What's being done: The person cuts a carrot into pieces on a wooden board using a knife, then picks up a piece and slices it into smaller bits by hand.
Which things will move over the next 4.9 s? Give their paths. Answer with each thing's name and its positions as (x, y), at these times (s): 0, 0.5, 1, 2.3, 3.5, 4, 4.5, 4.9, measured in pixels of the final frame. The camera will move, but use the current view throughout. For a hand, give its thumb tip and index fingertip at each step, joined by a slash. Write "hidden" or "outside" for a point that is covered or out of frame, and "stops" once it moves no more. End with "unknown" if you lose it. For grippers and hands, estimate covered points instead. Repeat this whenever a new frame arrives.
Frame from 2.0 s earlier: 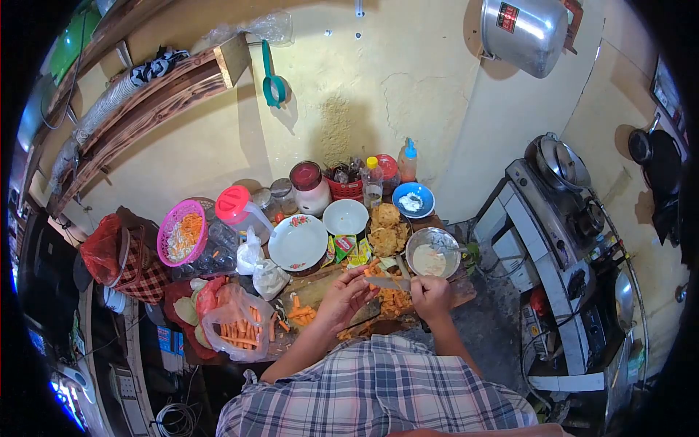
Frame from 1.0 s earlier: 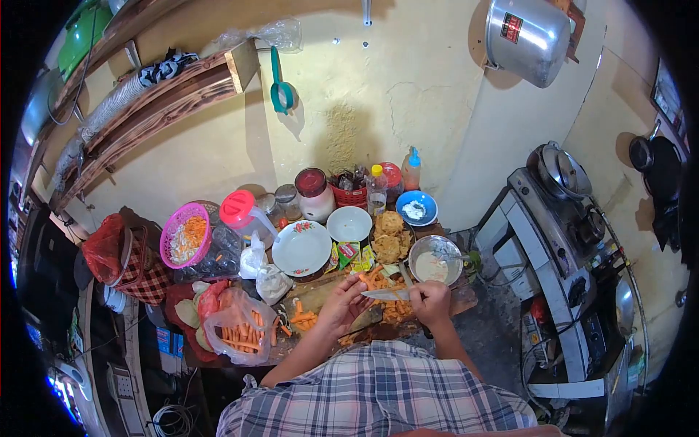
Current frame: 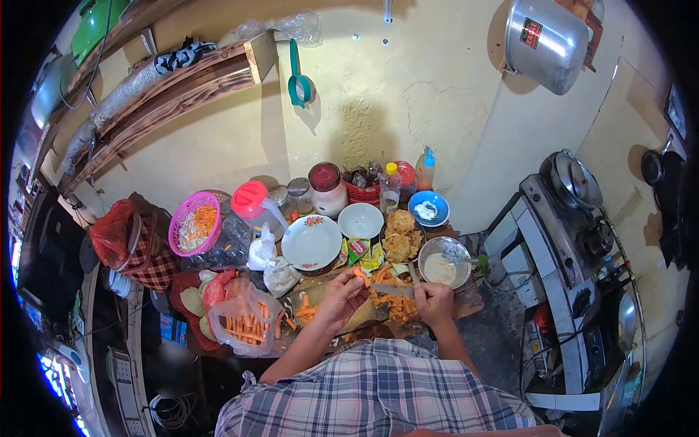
kitchen knife: (399, 291) (397, 290) (399, 287) (392, 291) (392, 283) stops
small orange carrot: (362, 276) (362, 275) (382, 271) (386, 275) (387, 266) stops
left hand: (359, 278)/(361, 272) (358, 278)/(360, 272) (378, 272)/(380, 263) (378, 276)/(383, 271) (380, 266)/(384, 264) stops
right hand: (418, 285)/(419, 293) (416, 284)/(418, 292) (422, 281)/(426, 289) (418, 282)/(424, 292) (416, 274)/(422, 282) stops

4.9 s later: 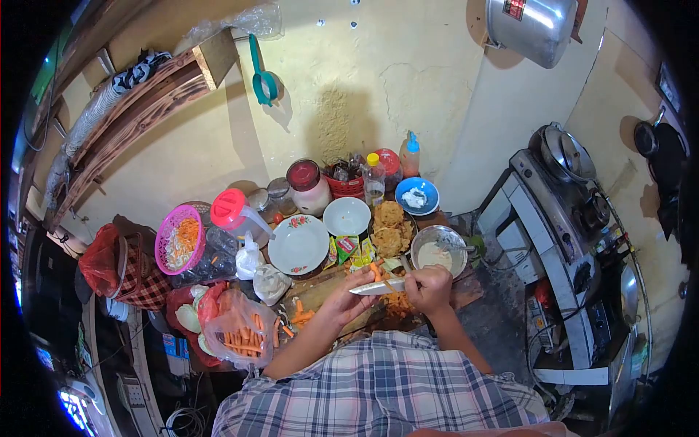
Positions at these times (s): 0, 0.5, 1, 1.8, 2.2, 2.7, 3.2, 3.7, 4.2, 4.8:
kitchen knife: (382, 286) (379, 295) (384, 297) (385, 292) (383, 291) (392, 286) (385, 295) stops
small orange carrot: (376, 271) (378, 278) (382, 281) (383, 283) (391, 294) (376, 275) (374, 279) (376, 277) (380, 284) (386, 290)
left hand: (366, 273)/(372, 269) (368, 281)/(374, 276) (372, 285)/(380, 276) (380, 290)/(380, 281) (386, 296)/(387, 287) (370, 281)/(373, 269) (370, 283)/(370, 268) (370, 283)/(372, 269) (375, 289)/(373, 275) (378, 293)/(382, 283)
right hand: (408, 274)/(415, 282) (407, 282)/(414, 291) (410, 283)/(417, 293) (411, 281)/(417, 291) (410, 279)/(416, 290) (420, 275)/(424, 287) (412, 282)/(420, 292) stops

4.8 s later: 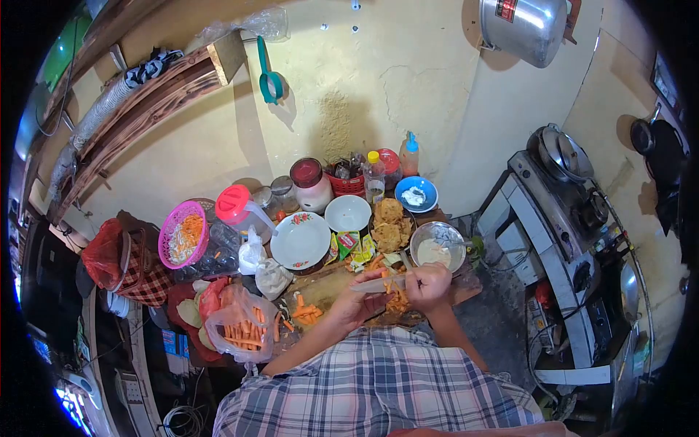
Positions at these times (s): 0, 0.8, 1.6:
small orange carrot: (386, 276) (384, 286) (368, 267)
left hand: (377, 279)/(381, 270) (383, 289)/(387, 278) (363, 269)/(365, 255)

